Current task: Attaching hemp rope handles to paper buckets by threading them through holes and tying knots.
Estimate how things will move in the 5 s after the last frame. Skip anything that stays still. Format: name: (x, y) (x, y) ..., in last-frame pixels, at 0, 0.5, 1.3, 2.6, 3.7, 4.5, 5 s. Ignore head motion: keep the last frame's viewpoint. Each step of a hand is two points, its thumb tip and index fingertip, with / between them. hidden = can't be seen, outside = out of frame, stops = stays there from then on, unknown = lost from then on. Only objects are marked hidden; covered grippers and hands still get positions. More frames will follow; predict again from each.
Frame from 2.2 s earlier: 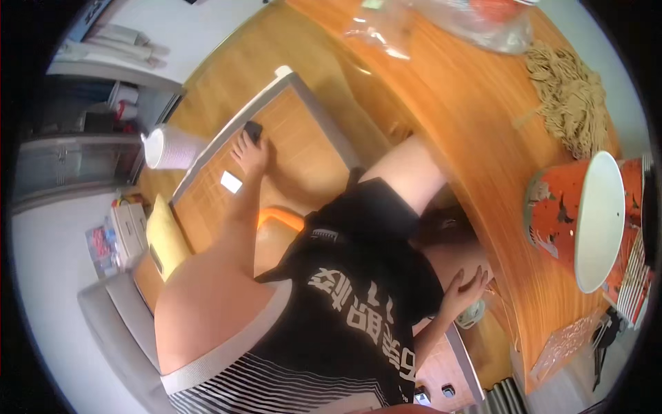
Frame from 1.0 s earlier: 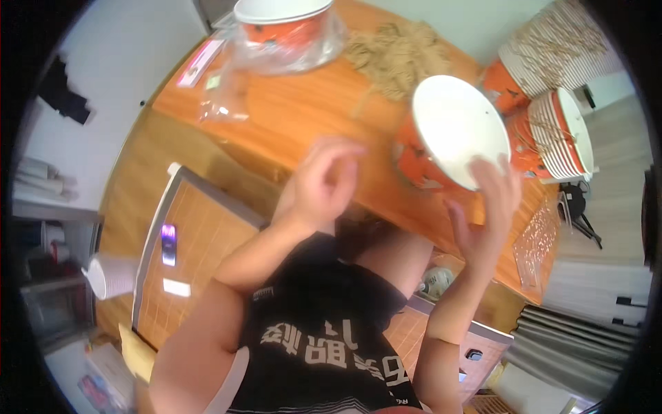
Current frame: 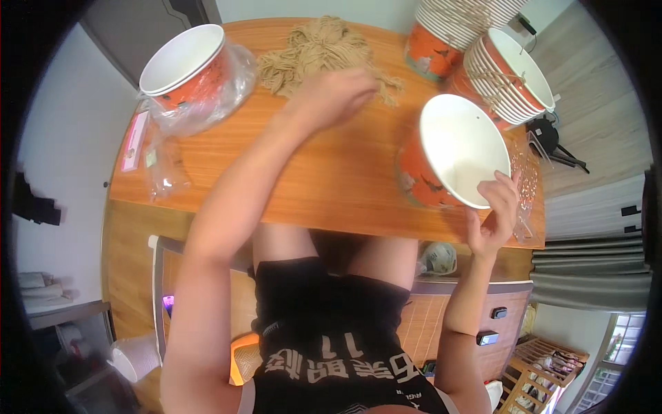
orange paper bucket with white inside: (455, 155) (459, 157) (443, 148) (408, 142) stops
strand of hemp rope: hidden hidden hidden (295, 278) (312, 204) (311, 204) (326, 157)
left hand: (366, 92)/(370, 87) (378, 107)/(369, 102) (305, 46)/(300, 45) (293, 391)/(288, 391) (338, 278)/(327, 258) (352, 240)/(358, 240) (346, 177)/(343, 176)
right hand: (464, 204)/(473, 189) (528, 215)/(523, 182) (436, 192)/(470, 159) (346, 318)/(354, 297) (344, 268)/(344, 257) (360, 229)/(369, 236) (475, 207)/(454, 215)

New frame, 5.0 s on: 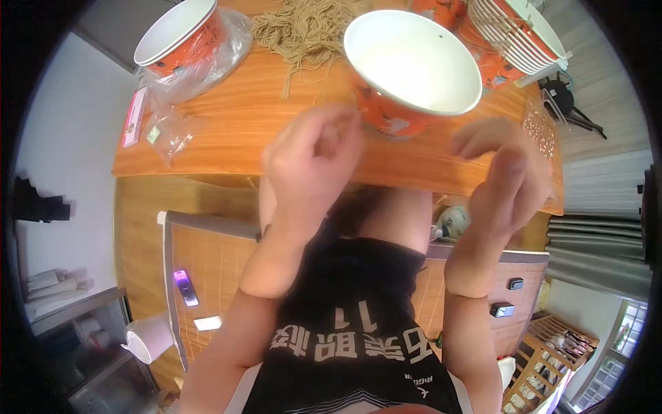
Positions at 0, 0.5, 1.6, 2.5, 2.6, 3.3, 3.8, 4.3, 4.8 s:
orange paper bucket with white inside: (411, 72) (404, 68) (406, 67) (412, 76) (415, 78) (401, 77) (403, 78) (409, 82) (418, 87)
strand of hemp rope: (323, 98) (369, 101) (375, 106) (388, 121) (390, 124) (354, 111) (358, 136) (373, 127) (384, 129)
left hand: (346, 119)/(342, 117) (368, 104)/(362, 99) (378, 103)/(373, 98) (376, 121)/(375, 124) (378, 122)/(375, 126) (356, 119)/(353, 117) (353, 112)/(348, 115) (370, 131)/(366, 128) (372, 130)/(367, 125)
right hand: (490, 133)/(467, 150) (413, 75)/(399, 68) (398, 92)/(390, 88) (391, 146)/(394, 136) (389, 147)/(393, 137) (388, 133)/(343, 113) (377, 131)/(358, 116) (364, 147)/(368, 131) (388, 155)/(398, 145)

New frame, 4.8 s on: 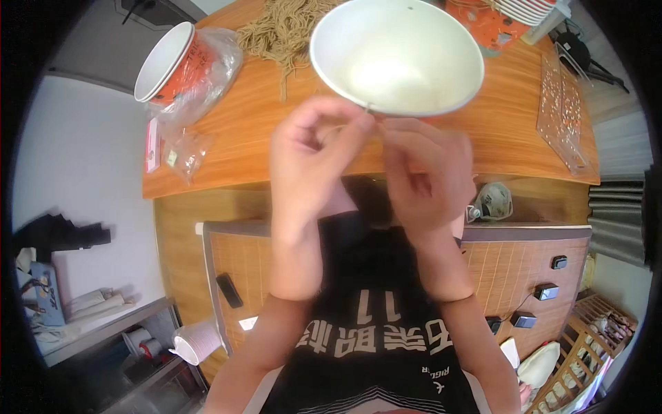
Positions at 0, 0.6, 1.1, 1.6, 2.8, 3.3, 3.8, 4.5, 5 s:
orange paper bucket with white inside: (396, 60) (396, 62) (386, 60) (380, 56) (382, 54) (381, 50) (361, 59) (399, 73) (415, 76)
strand of hemp rope: (372, 114) (350, 132) (370, 111) (372, 103) (321, 103) (325, 105) (311, 112) (337, 83) (314, 3)
left hand: (361, 118)/(355, 114) (372, 133)/(368, 121) (356, 126)/(353, 111) (353, 111)/(356, 97) (301, 99)/(298, 89) (306, 116)/(299, 101) (290, 109)/(291, 115) (229, 73)/(247, 60) (130, 82)/(162, 11)
right hand: (384, 141)/(388, 129) (389, 116)/(389, 104) (390, 119)/(376, 106) (381, 107)/(381, 99) (376, 104)/(367, 82) (345, 100)/(339, 90) (366, 110)/(348, 81) (469, 175)/(464, 153) (487, 119)/(483, 110)

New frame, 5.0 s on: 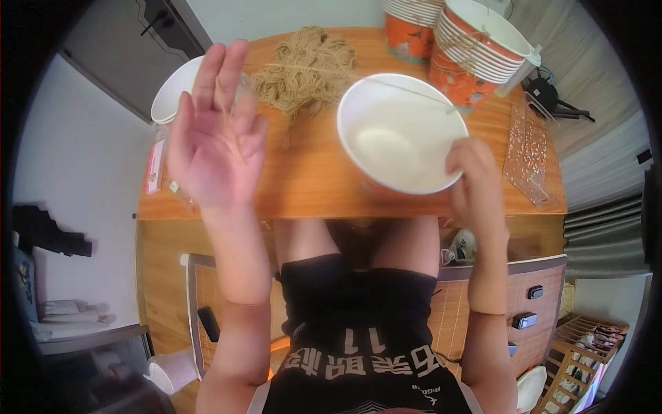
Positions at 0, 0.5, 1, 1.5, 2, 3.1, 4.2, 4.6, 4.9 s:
strand of hemp rope: (336, 73) (361, 113) (354, 117) (350, 124) (358, 142) (373, 134) (367, 128) (368, 132) (365, 123)
left hand: (179, 100)/(218, 45) (222, 137)/(281, 81) (236, 160)/(287, 102) (372, 235)/(362, 195) (370, 206)/(368, 198) (375, 174)/(378, 174) (380, 182)/(379, 171) (372, 171)/(371, 160) (367, 168)/(369, 161)
right hand: (458, 170)/(455, 163) (444, 195)/(448, 176) (328, 213)/(336, 190) (374, 230)/(366, 206) (390, 194)/(399, 190) (409, 145)/(402, 141) (392, 177)/(399, 175) (374, 190)/(379, 183) (376, 184)/(362, 174)

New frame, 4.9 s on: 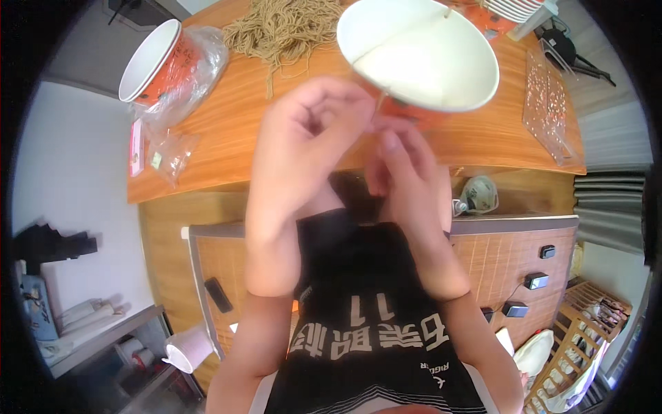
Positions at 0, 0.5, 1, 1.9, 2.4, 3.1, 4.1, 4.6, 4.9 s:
orange paper bucket with white inside: (417, 60) (420, 63) (418, 59) (420, 54) (438, 67) (433, 67) (425, 70) stops
strand of hemp rope: (360, 59) (363, 61) (360, 58) (370, 55) (395, 55) (388, 71) (381, 70) stops
left hand: (366, 112)/(368, 104) (379, 108)/(375, 93) (401, 119)/(409, 80) (377, 115)/(378, 87) (396, 123)/(392, 105) (404, 131)/(402, 125) (371, 117)/(372, 108) (381, 127)/(382, 119) (389, 132)/(388, 122)
right hand: (379, 131)/(362, 120) (377, 123)/(338, 113) (380, 125)/(355, 125) (412, 110)/(413, 97) (446, 119)/(448, 97) (413, 168)/(428, 161) (399, 117)/(366, 103) (379, 139)/(378, 113) (383, 141)/(400, 133)

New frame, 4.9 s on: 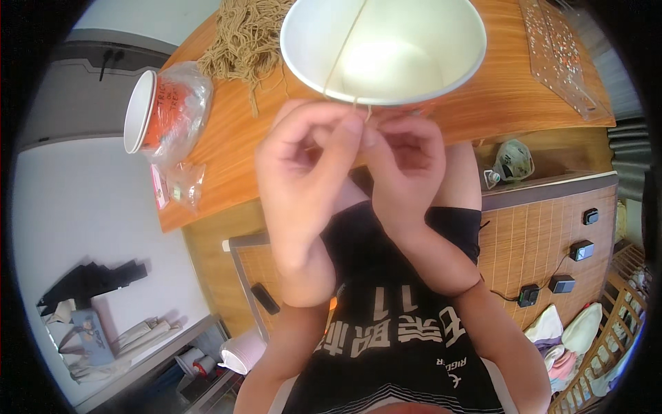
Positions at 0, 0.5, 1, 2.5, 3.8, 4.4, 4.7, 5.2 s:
orange paper bucket with white inside: (383, 46) (385, 48) (381, 50) (361, 50) (367, 47) (351, 50) (355, 43) (338, 36)
strand of hemp rope: (336, 64) (349, 70) (359, 71) (344, 67) (340, 63) (325, 42) (295, 47) (271, 93)
left hand: (361, 127)/(358, 116) (370, 133)/(363, 119) (378, 138)/(375, 127) (361, 112)/(358, 97) (344, 100)/(337, 93) (332, 116)/(306, 92) (321, 107)/(320, 102) (283, 86)/(275, 90)
right hand: (363, 136)/(380, 123) (399, 145)/(404, 140) (402, 125)/(398, 123) (403, 104)/(393, 95) (395, 100)/(386, 83) (376, 107)/(362, 96) (372, 106)/(365, 98) (392, 92)/(373, 86)

